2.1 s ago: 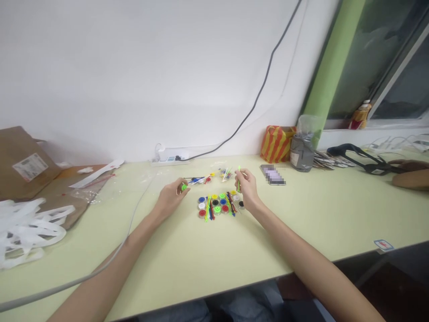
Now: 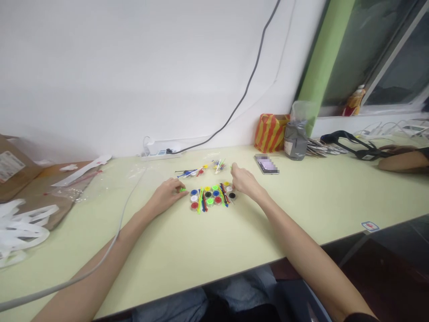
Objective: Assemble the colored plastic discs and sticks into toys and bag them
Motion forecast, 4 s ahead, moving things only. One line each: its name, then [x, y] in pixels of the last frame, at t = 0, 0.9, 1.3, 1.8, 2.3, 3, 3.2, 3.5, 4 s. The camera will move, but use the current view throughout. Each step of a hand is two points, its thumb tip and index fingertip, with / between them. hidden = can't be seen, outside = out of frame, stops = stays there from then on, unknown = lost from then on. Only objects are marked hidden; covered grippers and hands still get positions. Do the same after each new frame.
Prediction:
green plastic stick: [232, 171] [231, 171] [232, 169] [232, 166] [203, 185] [176, 205] [176, 206] [178, 208] [179, 208]
left hand: [188, 192]/[185, 192] [186, 191]/[186, 187] [186, 194]/[187, 192] [187, 194]/[188, 190] [201, 190]/[203, 192] [173, 194]/[165, 201] [177, 199]/[169, 204] [176, 203]/[171, 206] [178, 204]/[173, 207]
right hand: [238, 181]/[233, 175] [233, 177]/[231, 174] [234, 176]/[231, 174] [233, 168]/[233, 170] [205, 178]/[204, 182] [224, 169]/[220, 170] [225, 170]/[220, 171] stops

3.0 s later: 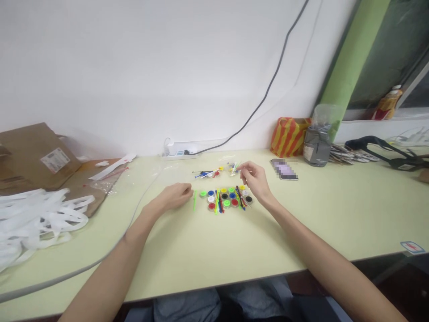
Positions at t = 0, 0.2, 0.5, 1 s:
left hand: [192, 192]/[185, 198] [195, 197]/[188, 201] [195, 200]/[191, 203] [196, 201]/[192, 204]

